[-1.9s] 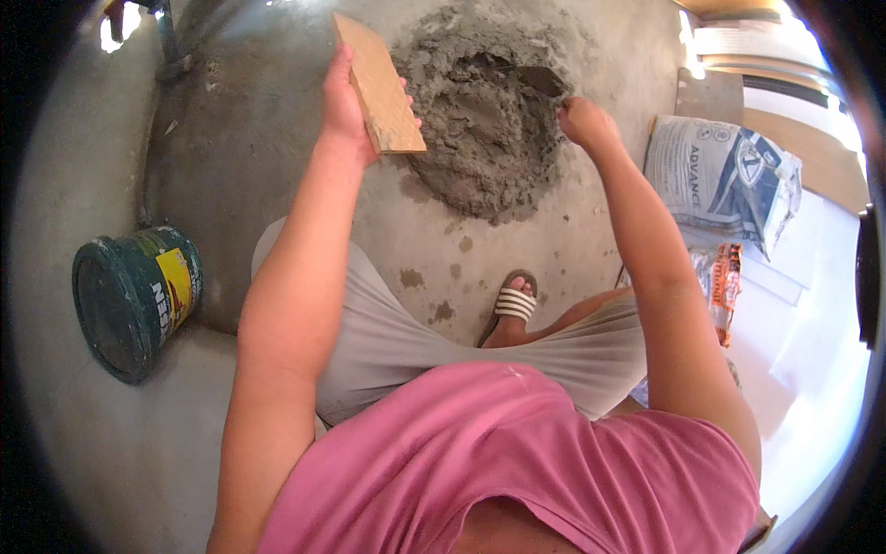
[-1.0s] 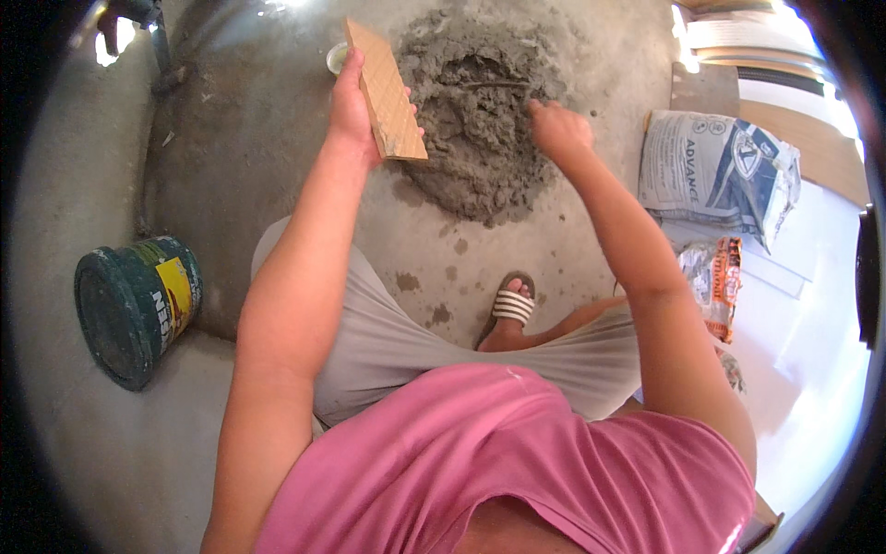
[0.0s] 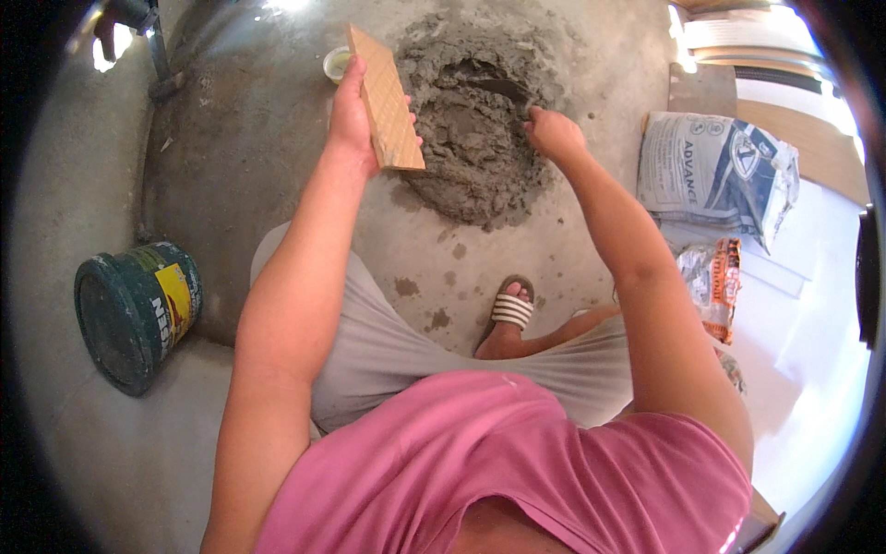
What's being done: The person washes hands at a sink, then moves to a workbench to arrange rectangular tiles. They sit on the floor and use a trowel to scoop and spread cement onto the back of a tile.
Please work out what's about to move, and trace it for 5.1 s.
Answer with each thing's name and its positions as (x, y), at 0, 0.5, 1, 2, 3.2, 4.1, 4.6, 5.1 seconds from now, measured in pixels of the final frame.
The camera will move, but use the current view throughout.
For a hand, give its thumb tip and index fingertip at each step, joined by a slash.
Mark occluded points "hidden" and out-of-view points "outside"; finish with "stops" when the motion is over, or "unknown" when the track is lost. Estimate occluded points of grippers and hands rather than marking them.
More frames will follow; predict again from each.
rectangular tan tile: (386, 100) (371, 106) (371, 109) (419, 104) (517, 84) (464, 85) (490, 80) (431, 57)
pointed metal trowel: (515, 93) (525, 115) (509, 139) (554, 136) (537, 83) (582, 59) (511, 132) (592, 97)
left hand: (355, 59)/(396, 76) (337, 65)/(381, 78) (331, 67)/(379, 81) (378, 61)/(430, 71) (472, 32)/(518, 34) (418, 47)/(464, 47) (437, 37)/(497, 37) (379, 19)/(445, 12)
right hand: (529, 125)/(535, 120) (544, 149)/(549, 139) (521, 165)/(525, 162) (599, 147)/(575, 162) (524, 148)/(541, 141) (578, 129)/(575, 107) (518, 164)/(504, 130) (586, 148)/(593, 137)

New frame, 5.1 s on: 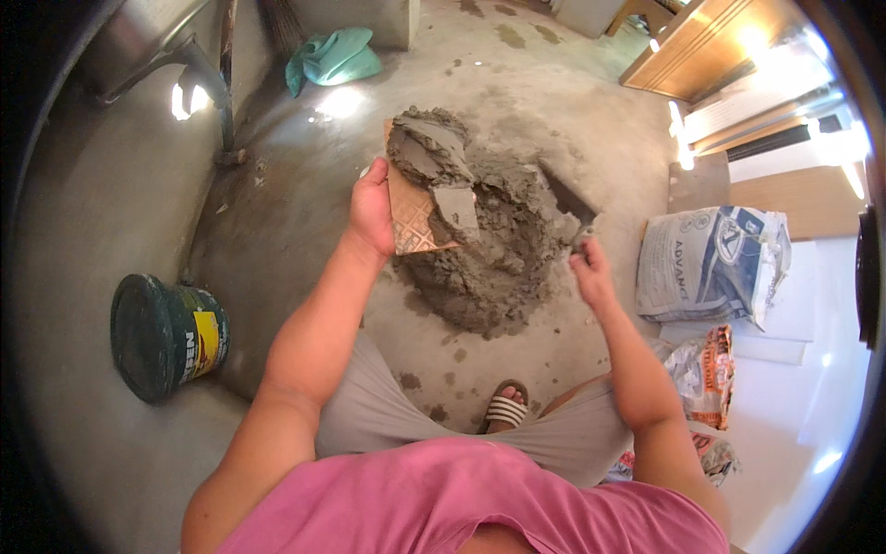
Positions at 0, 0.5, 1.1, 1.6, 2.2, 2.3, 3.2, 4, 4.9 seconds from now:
rectangular tan tile: (426, 187) (433, 217) (432, 214) (422, 199) (434, 207) (433, 202) (403, 150) (425, 171) (464, 224)
pointed metal trowel: (573, 211) (524, 215) (491, 250) (497, 256) (528, 196) (538, 212) (476, 229) (570, 202) (530, 189)
left hand: (389, 154)/(438, 148) (405, 182)/(449, 188) (403, 177)/(437, 182) (387, 166)/(423, 164) (399, 173)/(436, 173) (396, 168)/(437, 168) (358, 146)/(407, 110) (386, 147)/(435, 134) (431, 177)/(488, 188)
right hand: (568, 258)/(576, 247) (567, 238)/(555, 222) (539, 261)/(521, 258) (553, 277)/(542, 258) (567, 246)/(567, 222) (580, 253)/(579, 229) (509, 264)/(497, 252) (609, 250)/(614, 231) (570, 234)/(571, 217)

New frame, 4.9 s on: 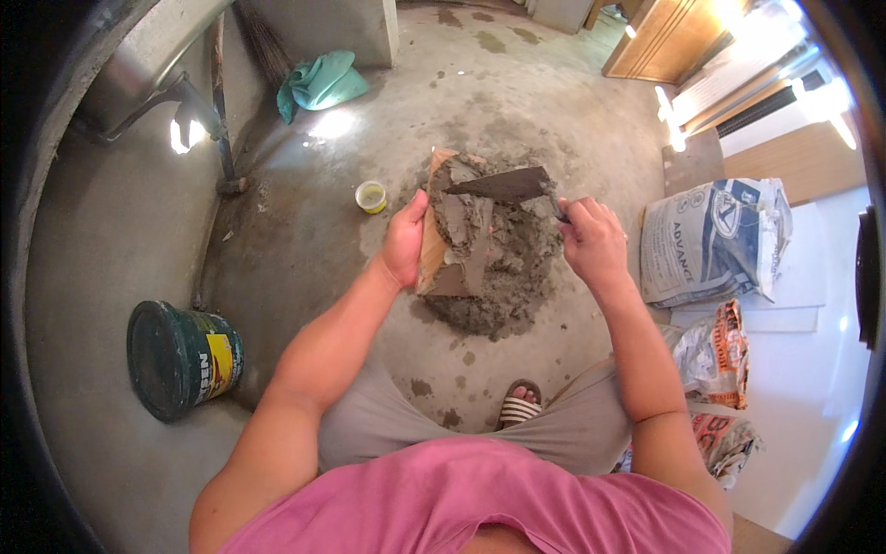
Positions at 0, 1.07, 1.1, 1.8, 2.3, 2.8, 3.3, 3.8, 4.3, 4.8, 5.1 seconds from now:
rectangular tan tile: (458, 226) (451, 235) (450, 237) (453, 230) (455, 221) (447, 216) (442, 207) (438, 211) (437, 215) (429, 180) (458, 211)
pointed metal trowel: (519, 186) (546, 226) (543, 230) (515, 257) (505, 261) (493, 269) (513, 240) (516, 213) (543, 165) (532, 204) (533, 164)
left hand: (422, 183)/(478, 189) (422, 193)/(474, 204) (422, 194)/(472, 205) (432, 191)/(472, 200) (427, 184)/(469, 190) (414, 177)/(460, 181) (402, 179)/(440, 175) (398, 185)/(433, 180) (396, 189)/(434, 184) (387, 172)/(422, 155) (409, 183)/(455, 175)
right hand: (564, 226)/(562, 209) (597, 233)/(588, 229) (597, 237)/(586, 237) (565, 256)/(570, 264) (558, 262)/(565, 265) (553, 268)/(552, 264) (574, 260)/(570, 242) (568, 244)/(568, 225) (571, 212)/(576, 199) (539, 253)/(553, 239) (533, 219)/(546, 210)

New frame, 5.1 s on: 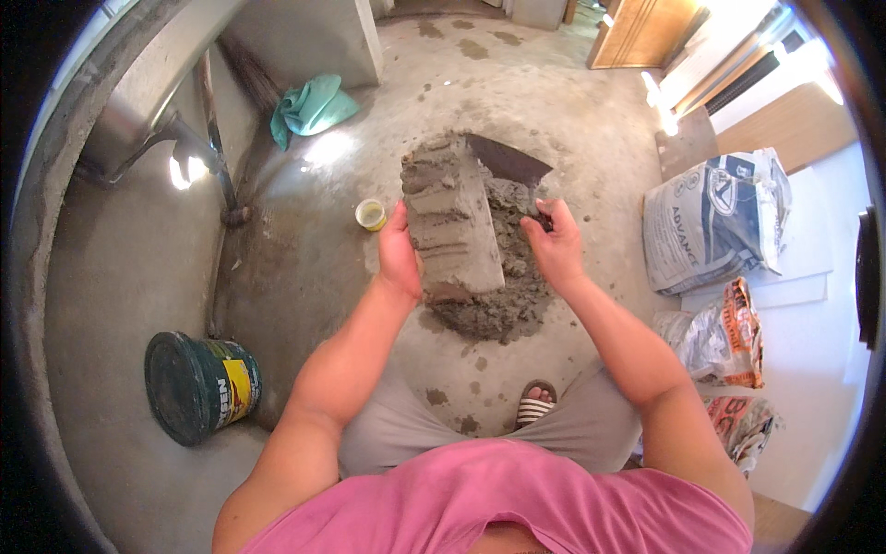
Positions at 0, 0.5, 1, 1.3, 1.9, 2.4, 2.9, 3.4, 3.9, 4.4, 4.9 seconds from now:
rectangular tan tile: (451, 222) (445, 272) (469, 311) (461, 311) (407, 176) (425, 178) (465, 202) (471, 275) (458, 281) (381, 224) (382, 227)
pointed metal trowel: (521, 168) (528, 200) (531, 255) (546, 255) (518, 191) (510, 198) (532, 172) (531, 218) (522, 212) (532, 245) (512, 279)
left hand: (401, 200)/(444, 188) (411, 229)/(466, 234) (434, 268)/(477, 285) (428, 265)/(466, 275) (364, 177)/(395, 149) (379, 178)/(411, 147) (402, 201)/(449, 186) (425, 243)/(478, 249) (414, 253)/(463, 257) (339, 223)/(371, 209) (349, 224)/(375, 208)
right hand: (526, 221)/(539, 211) (570, 207)/(559, 195) (557, 245)/(541, 244) (569, 249)/(558, 242) (499, 237)/(505, 222) (496, 209)/(495, 206) (535, 194)/(518, 189) (520, 223)/(509, 212) (529, 222)/(525, 216) (556, 256)/(556, 256) (540, 289)/(541, 284)

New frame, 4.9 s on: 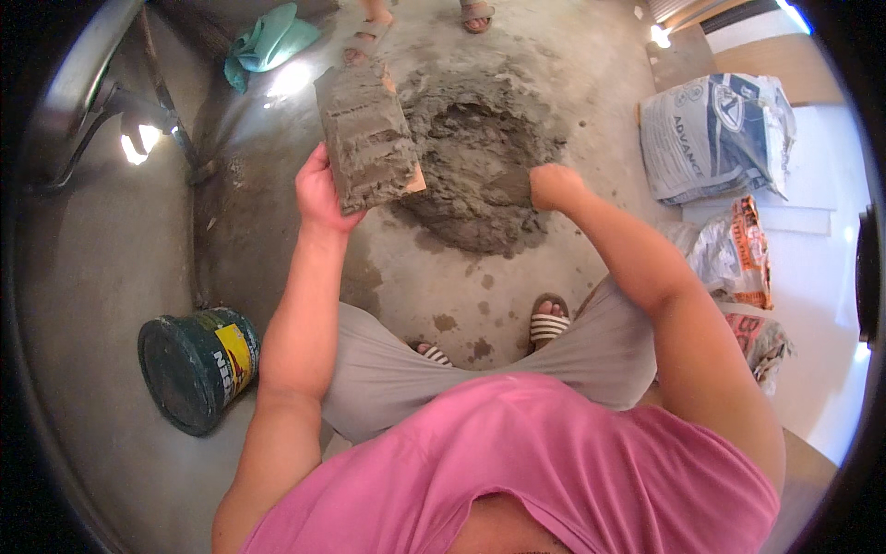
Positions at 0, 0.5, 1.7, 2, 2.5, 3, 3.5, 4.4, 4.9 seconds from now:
rectangular tan tile: (368, 140) (375, 130) (395, 99) (390, 112) (430, 152) (426, 147) (411, 127) (410, 111) (387, 106)
pointed metal trowel: (512, 187) (516, 196) (546, 101) (534, 105) (519, 151) (507, 171) (500, 177) (477, 153) (519, 116)
left hand: (329, 143)/(358, 119) (335, 132)/(364, 112) (354, 104)/(390, 81) (352, 114)/(383, 94) (387, 132)/(423, 123) (385, 129)/(418, 118) (375, 118)/(403, 101) (369, 109)/(406, 97) (346, 111)/(381, 91)
right hand: (543, 195)/(543, 191) (551, 192)/(549, 196) (544, 128)/(551, 112) (600, 105)/(584, 94) (579, 134)/(573, 146) (571, 154)/(567, 164) (577, 173)/(573, 167) (552, 163)/(537, 148) (577, 147)/(575, 125)

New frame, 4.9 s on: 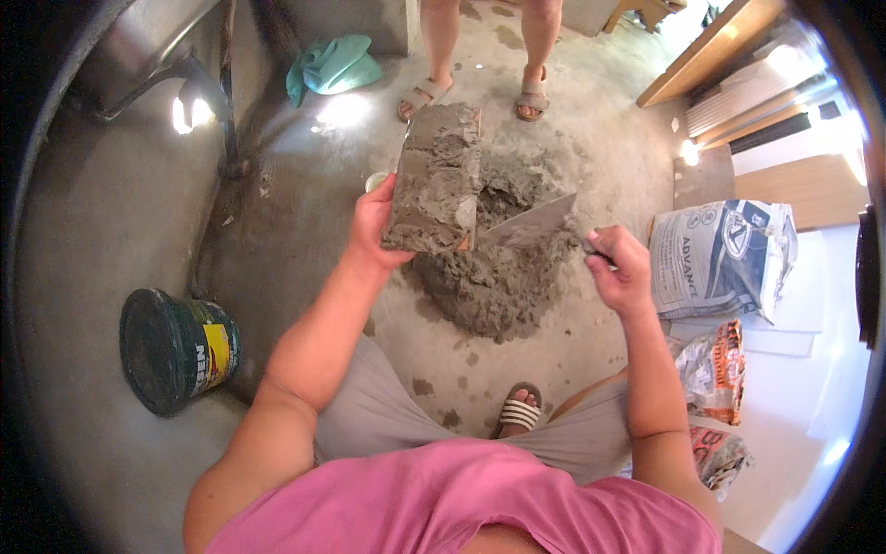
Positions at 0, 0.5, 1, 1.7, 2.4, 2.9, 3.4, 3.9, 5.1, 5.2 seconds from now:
rectangular tan tile: (433, 180) (443, 190) (441, 203) (446, 219) (468, 244) (464, 268) (483, 286) (476, 282) (470, 298) (468, 311)
pointed metal trowel: (545, 222) (545, 192) (551, 170) (538, 187) (595, 196) (593, 215) (588, 206) (568, 192) (593, 261) (580, 235)
left hand: (396, 173)/(433, 165) (397, 175)/(438, 166) (392, 183)/(428, 169) (400, 192)/(433, 177) (429, 218)/(463, 209) (434, 241)/(465, 229) (448, 257)/(478, 249) (444, 247)/(466, 242) (445, 274)/(454, 267) (449, 281)/(466, 277)
right hand: (589, 260)/(592, 241) (585, 235)/(590, 216) (593, 221)/(598, 204) (591, 231)/(591, 217) (644, 232)/(645, 221) (643, 241)/(646, 228) (632, 237)/(637, 224) (616, 225)/(619, 210) (633, 260)/(622, 240) (624, 247)/(615, 230)

